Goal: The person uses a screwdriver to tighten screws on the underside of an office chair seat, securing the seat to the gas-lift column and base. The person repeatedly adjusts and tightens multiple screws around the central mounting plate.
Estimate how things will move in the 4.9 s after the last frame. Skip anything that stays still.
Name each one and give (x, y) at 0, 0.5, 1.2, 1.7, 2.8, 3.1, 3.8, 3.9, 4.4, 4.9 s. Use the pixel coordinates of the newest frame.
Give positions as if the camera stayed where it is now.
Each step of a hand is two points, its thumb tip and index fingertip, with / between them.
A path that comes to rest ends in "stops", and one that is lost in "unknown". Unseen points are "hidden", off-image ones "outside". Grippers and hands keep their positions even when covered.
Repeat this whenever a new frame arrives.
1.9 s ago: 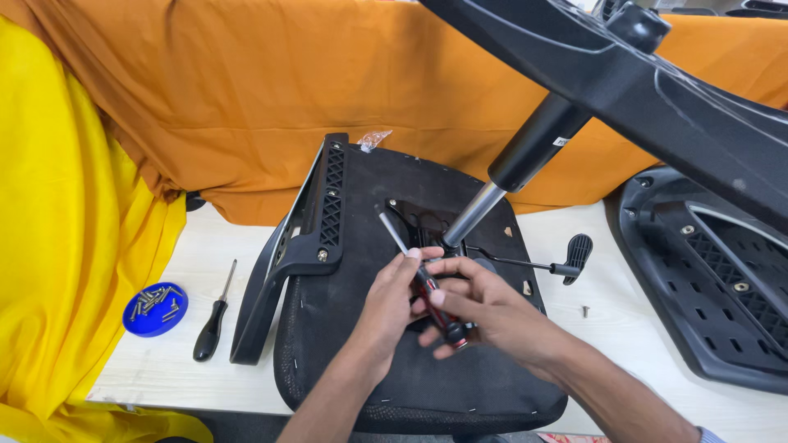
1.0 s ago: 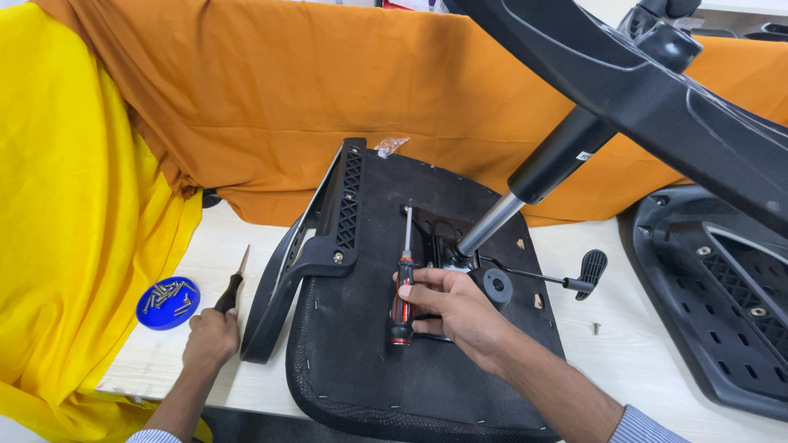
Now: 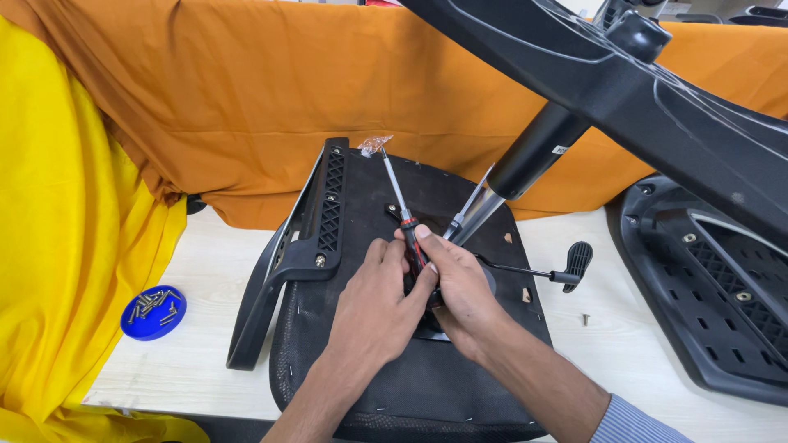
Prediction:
red and black screwdriver: (410, 229) (334, 191) (235, 287) hidden (232, 292) stops
black-handled screwdriver: (451, 234) (446, 227) (425, 239) (463, 263) (444, 296) (437, 295) (425, 297) (419, 292) (422, 296) (430, 290)
left hand: (434, 267)/(407, 270) (326, 209)/(326, 219) (234, 308)/(222, 298) (254, 247)/(247, 231) (401, 331)/(396, 318) stops
right hand: (423, 227)/(395, 240) (419, 246)/(401, 242) (418, 254)/(401, 241) (471, 279)/(467, 260) (462, 309)/(446, 289) (455, 309)/(443, 292) (446, 311)/(463, 302) (440, 295)/(432, 289) (433, 300)/(440, 296) (446, 312)/(429, 304)

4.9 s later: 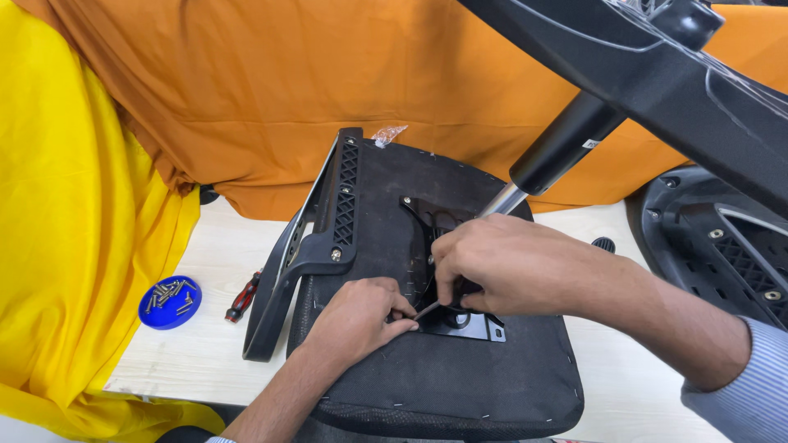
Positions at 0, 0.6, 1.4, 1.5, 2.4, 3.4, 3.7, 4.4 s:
black-handled screwdriver: (453, 293) (440, 289) (432, 285) (432, 282) (444, 279) (445, 276) (436, 287) (437, 282)
right hand: (467, 314)/(449, 305) (438, 298)/(444, 277) (452, 294)/(445, 277) (442, 290)/(428, 274) (443, 292)/(455, 268) (457, 281)/(456, 259) (430, 304)/(423, 288) (430, 292)/(428, 268)

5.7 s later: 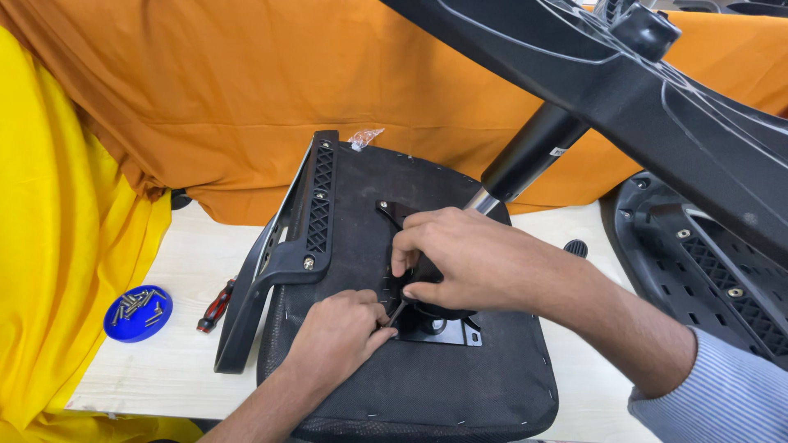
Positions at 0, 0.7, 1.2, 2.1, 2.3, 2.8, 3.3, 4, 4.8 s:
left hand: (394, 337)/(379, 330) (399, 333)/(379, 330) (387, 340)/(382, 329) (398, 336)/(380, 326) (398, 334)/(380, 327) (396, 330)/(376, 325) (396, 335)/(383, 323) (391, 337)/(388, 325) (394, 324)/(403, 269)
right hand: (409, 296)/(399, 274) (424, 300)/(400, 284) (411, 290)/(404, 288) (425, 294)/(414, 292) (433, 295)/(421, 296) (393, 283)/(419, 252) (421, 305)/(396, 303) (411, 297)/(402, 284) (388, 290)/(384, 256)

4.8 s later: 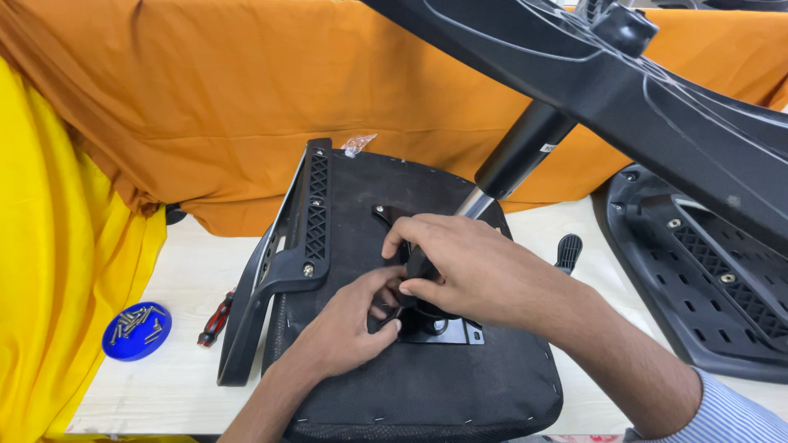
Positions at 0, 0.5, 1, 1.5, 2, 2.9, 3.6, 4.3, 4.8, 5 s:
black-handled screwdriver: (414, 273) (418, 266) (426, 276) (432, 273) (435, 275) (417, 270) (426, 269) (425, 268) (434, 269) (432, 266)
left hand: (399, 323)/(406, 269) (438, 259)/(446, 252) (469, 281)/(437, 259) (465, 273)/(461, 249) (462, 266)/(475, 248) (444, 266)/(446, 242) (444, 267)/(448, 245) (448, 270)/(451, 239) (452, 261)/(467, 244) (446, 268)/(456, 241)
right hand: (393, 290)/(387, 255) (410, 304)/(414, 281) (422, 313)/(419, 296) (419, 311)/(417, 287) (424, 310)/(415, 280) (419, 302)/(423, 297) (422, 301)/(421, 294) (418, 305)/(411, 292) (418, 305)/(413, 281) (419, 303)/(411, 282)

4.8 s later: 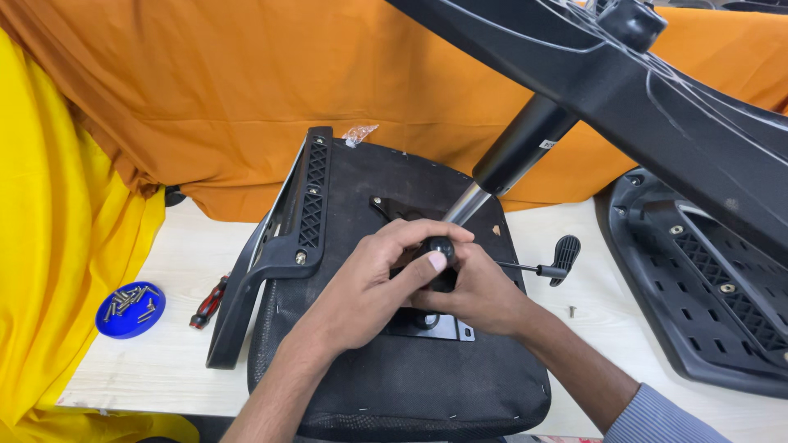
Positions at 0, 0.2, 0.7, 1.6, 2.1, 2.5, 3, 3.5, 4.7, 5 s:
black-handled screwdriver: (427, 265) (425, 261) (424, 266) (425, 260) (427, 264) (424, 258) (418, 268) (422, 261) (414, 256) (411, 249)
left hand: (444, 256)/(461, 239) (438, 263)/(450, 237) (457, 267)/(439, 241) (445, 255)/(464, 225) (463, 264)/(452, 238) (437, 248)/(459, 234) (461, 269)/(438, 234) (449, 266)/(431, 235) (369, 297)/(374, 284) (380, 321)/(381, 299)
right hand: (411, 300)/(407, 276) (412, 298)/(405, 277) (415, 304)/(406, 282) (411, 298)/(408, 276) (415, 299)/(404, 267) (406, 296)/(403, 271) (410, 297)/(397, 277) (408, 299)/(395, 280) (412, 280)/(404, 243) (410, 273)/(402, 247)

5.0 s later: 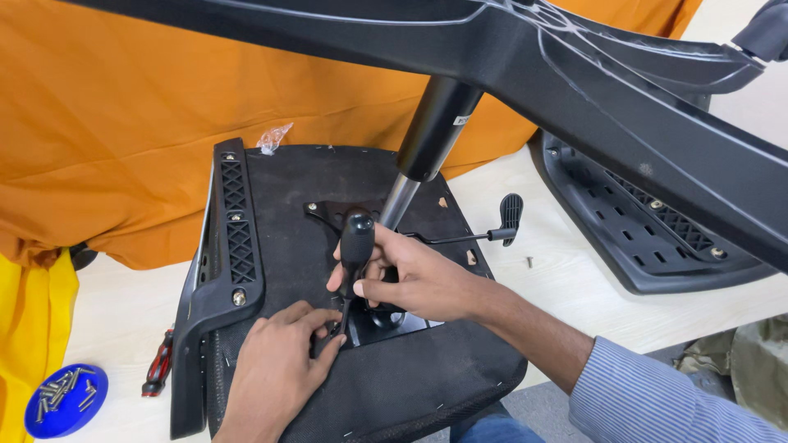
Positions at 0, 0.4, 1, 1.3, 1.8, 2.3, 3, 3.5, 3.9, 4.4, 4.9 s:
black-handled screwdriver: (353, 262) (356, 260) (362, 268) (360, 265) (363, 266) (357, 269) (368, 263) (370, 266) (365, 269) (360, 283) (347, 292)
left hand: (340, 341)/(338, 316) (337, 336)/(335, 319) (340, 341)/(337, 326) (340, 341)/(334, 331) (344, 342)/(335, 336) (341, 346)/(337, 333) (347, 334)/(342, 312) (348, 337)/(349, 308) (346, 340)/(346, 315) (352, 335)/(348, 320) (348, 340)/(348, 328)
right hand: (357, 288)/(343, 262) (342, 291)/(339, 264) (348, 301)/(341, 279) (353, 294)/(345, 267) (348, 275)/(344, 267) (358, 285)/(344, 252) (352, 254)/(358, 236) (354, 258)/(374, 258) (345, 267)/(372, 261) (365, 304)/(351, 287) (348, 317)/(372, 300)

